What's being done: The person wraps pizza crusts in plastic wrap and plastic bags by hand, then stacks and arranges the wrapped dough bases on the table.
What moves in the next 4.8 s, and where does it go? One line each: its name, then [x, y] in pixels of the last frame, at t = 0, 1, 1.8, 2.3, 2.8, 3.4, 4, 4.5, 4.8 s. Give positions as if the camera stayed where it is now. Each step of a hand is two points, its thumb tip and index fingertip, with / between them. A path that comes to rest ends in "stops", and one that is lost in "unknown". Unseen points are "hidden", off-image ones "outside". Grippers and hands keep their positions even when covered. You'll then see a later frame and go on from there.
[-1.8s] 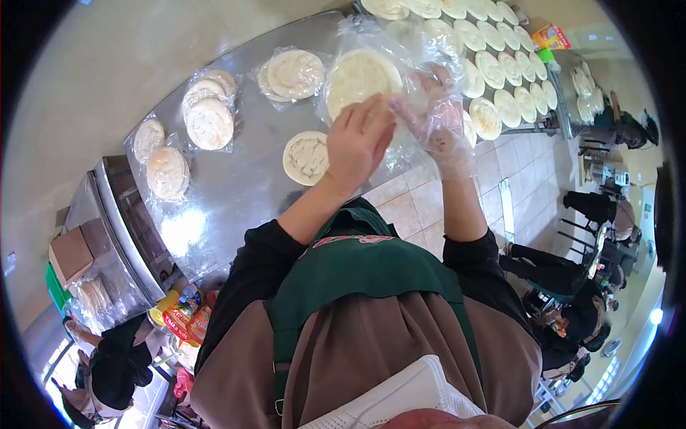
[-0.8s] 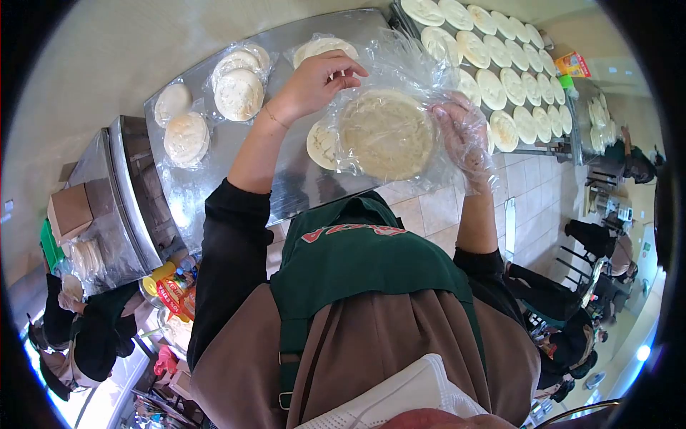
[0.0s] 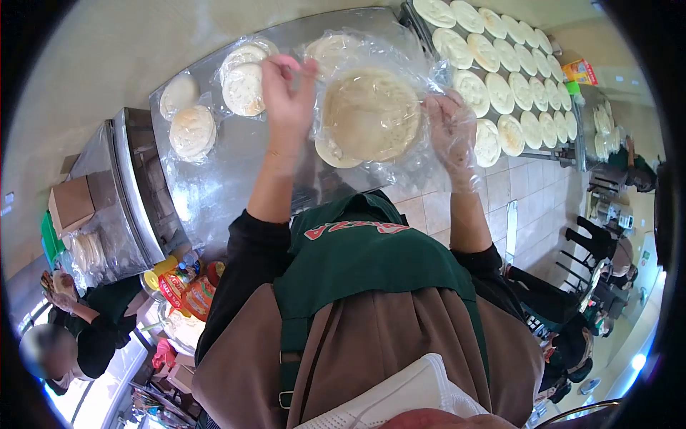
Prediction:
bunch of clear plastic bags: [399, 113] [402, 104] [413, 111] [392, 97] [314, 106] [370, 124] [460, 130] [450, 124] [443, 109]
round pizza crust: [371, 115] [380, 108] [392, 128] [387, 122] [332, 128] [324, 134] [340, 122] [347, 121] [347, 121]
left hand: [303, 58]/[299, 66] [312, 73]/[315, 77] [343, 125]/[343, 108] [356, 132]/[339, 117] [298, 154]/[293, 140] [288, 151]/[292, 136] [371, 148]/[360, 118] [434, 173]/[446, 158] [440, 148]/[446, 109]
right hand: [426, 104]/[425, 103] [438, 101]/[436, 102] [439, 112]/[437, 108] [419, 104]/[418, 100] [341, 101]/[345, 99] [387, 100]/[389, 98] [496, 120]/[500, 119] [490, 113]/[491, 116] [464, 105]/[466, 99]

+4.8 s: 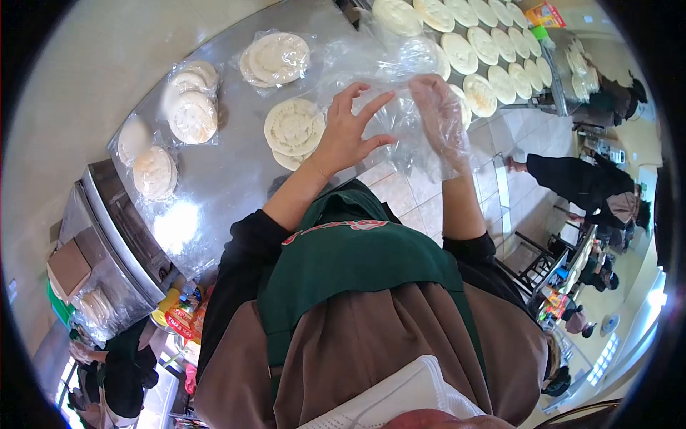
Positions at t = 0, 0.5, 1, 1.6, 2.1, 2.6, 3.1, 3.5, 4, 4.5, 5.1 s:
bunch of clear plastic bags: [386, 97] [371, 98] [384, 99] [431, 88] [402, 82] [380, 116] [377, 108] [358, 106] [366, 108] [377, 104] [391, 100]
round pizza crust: [279, 57] [279, 57] [281, 57] [279, 64] [278, 50] [343, 113] [347, 129] [338, 123] [346, 124] [353, 115] [374, 109]
left hand: [391, 140]/[389, 96] [384, 138]/[381, 95] [281, 58]/[260, 52] [273, 66]/[264, 59] [257, 75]/[237, 53] [283, 121]/[307, 132] [291, 143]/[326, 149] [265, 103]/[249, 64] [284, 103]/[288, 87] [269, 71]/[261, 74] [293, 77]/[295, 85]
right hand: [408, 88]/[411, 79] [381, 136]/[383, 87] [423, 107]/[429, 99] [464, 104]/[467, 61] [447, 97]/[432, 49] [389, 94]/[379, 55] [389, 81]/[380, 75] [390, 83]/[380, 68] [397, 93]/[386, 78] [413, 97]/[408, 82] [428, 99]/[429, 82]

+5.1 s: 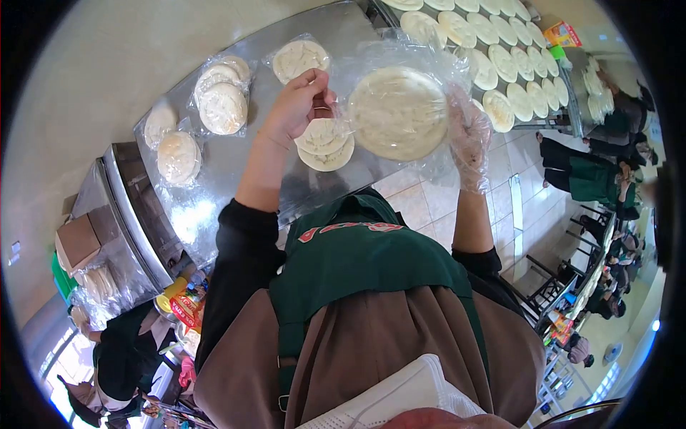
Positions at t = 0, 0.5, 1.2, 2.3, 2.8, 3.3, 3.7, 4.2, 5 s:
bunch of clear plastic bags: [416, 102] [418, 101] [449, 103] [480, 127] [448, 140] [464, 130] [443, 134] [436, 131] [419, 121]
round pizza crust: [399, 113] [398, 102] [435, 106] [438, 149] [401, 148] [309, 91] [358, 109] stops
round pizza crust: [301, 62] [301, 62] [301, 62] [301, 62] [301, 62] [301, 62] [301, 62] [300, 62] [348, 25]
left hand: [328, 73]/[329, 81] [326, 61]/[314, 61] [291, 66]/[290, 52] [414, 143]/[414, 122] [382, 148]/[385, 131] [313, 111]/[299, 97] [300, 80]/[278, 87] [295, 68]/[293, 77] [331, 64]/[328, 38]
right hand: [449, 102]/[450, 87] [458, 98]/[455, 85] [491, 106]/[492, 90] [477, 149]/[477, 122] [473, 139]/[471, 121] [506, 121]/[507, 108] [484, 125]/[484, 112] [480, 125]/[478, 108] [454, 107]/[450, 89]

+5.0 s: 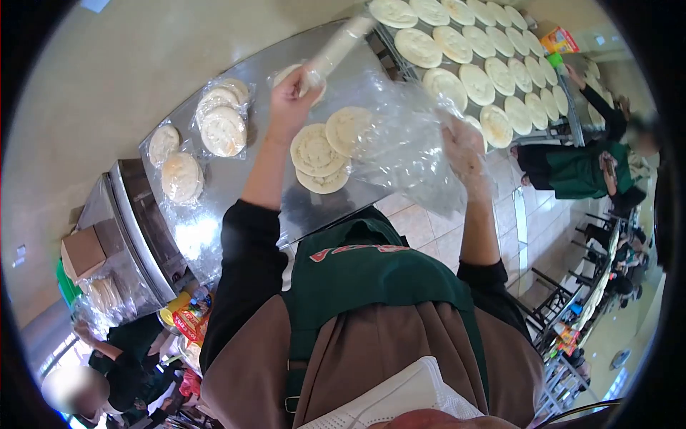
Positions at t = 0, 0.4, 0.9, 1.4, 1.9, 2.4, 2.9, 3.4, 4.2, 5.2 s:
bunch of clear plastic bags: [409, 145] [422, 148] [392, 131] [374, 125] [376, 124] [387, 132] [399, 132] [398, 129] [386, 119] [346, 118]
round pizza crust: [334, 51] [396, 145] [372, 157] [355, 152] [355, 148] [368, 156] [382, 157] [372, 146] [369, 130] [332, 159]
left hand: [321, 91]/[317, 64] [347, 151]/[382, 163] [324, 145]/[354, 128] [299, 137]/[304, 101] [296, 99]/[296, 93] [332, 122]/[342, 116] [336, 114]/[341, 105] [301, 90]/[294, 88] [272, 102]/[279, 112] [320, 170]/[311, 138]
right hand: [445, 128]/[440, 111] [434, 114]/[429, 113] [415, 109]/[409, 99] [404, 108]/[401, 97] [403, 112]/[400, 100] [410, 119]/[407, 110] [425, 120]/[423, 110] [426, 108]/[421, 102] [423, 102]/[420, 96] [383, 111]/[384, 100]

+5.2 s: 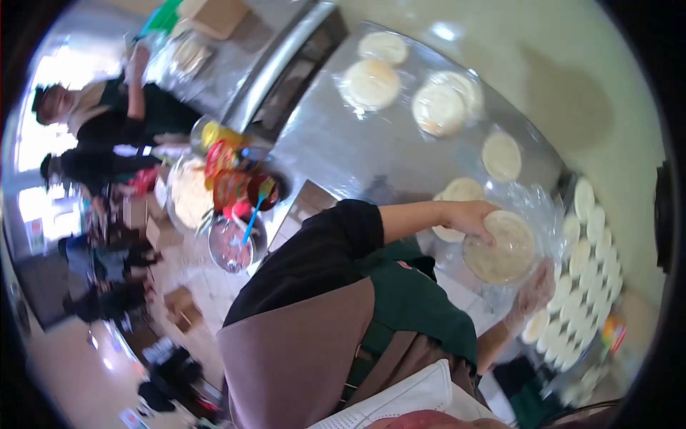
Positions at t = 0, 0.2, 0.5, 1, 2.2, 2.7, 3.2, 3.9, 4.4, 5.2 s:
bunch of clear plastic bags: [525, 236] [511, 241] [526, 237] [539, 281] [547, 285] [545, 273] [550, 256] [533, 274] [530, 267] [533, 272]
round pizza crust: [499, 247] [487, 208] [429, 139] [507, 174] [549, 165] stops
left hand: [492, 244]/[503, 217] [472, 216]/[488, 190] [421, 149]/[418, 122] [515, 176]/[520, 162] [557, 357]/[563, 363] [572, 305]/[576, 304] [573, 368]/[581, 359] [478, 415]/[557, 390] outside outside
right hand: [543, 264]/[547, 258] [545, 251]/[549, 245] [562, 248]/[564, 243] [566, 300]/[568, 298] [572, 303]/[573, 302] [570, 297]/[571, 297] [567, 298]/[562, 299] [561, 298]/[561, 295] [561, 289]/[563, 285] [562, 295]/[565, 292]

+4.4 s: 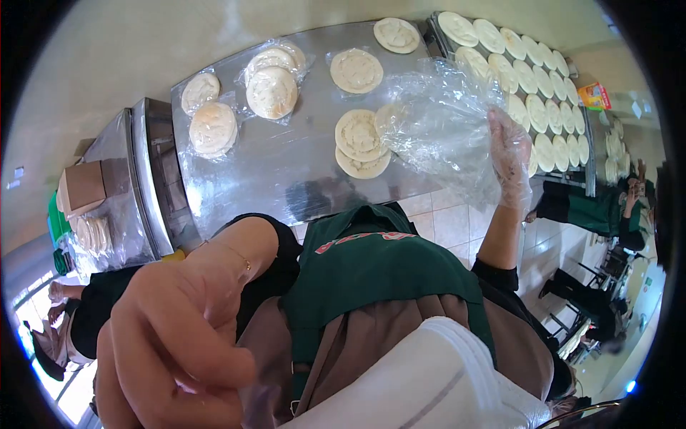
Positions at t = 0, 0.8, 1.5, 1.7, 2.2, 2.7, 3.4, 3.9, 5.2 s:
bunch of clear plastic bags: [445, 129] [451, 130] [445, 133] [448, 134] [455, 139] [460, 142] [467, 146] [470, 147] [511, 138]
left hand: outside outside [540, 408]/[558, 395] [532, 415]/[549, 405] [583, 391]/[587, 388] outside/[518, 404] outside outside [398, 117]/[388, 101]
right hand: [492, 116]/[492, 109] [499, 119]/[500, 113] [497, 128]/[497, 120] [500, 131]/[499, 123] [505, 136]/[504, 128] [511, 137]/[511, 130] [516, 145]/[518, 137] [518, 145]/[519, 138] [553, 145]/[555, 142]

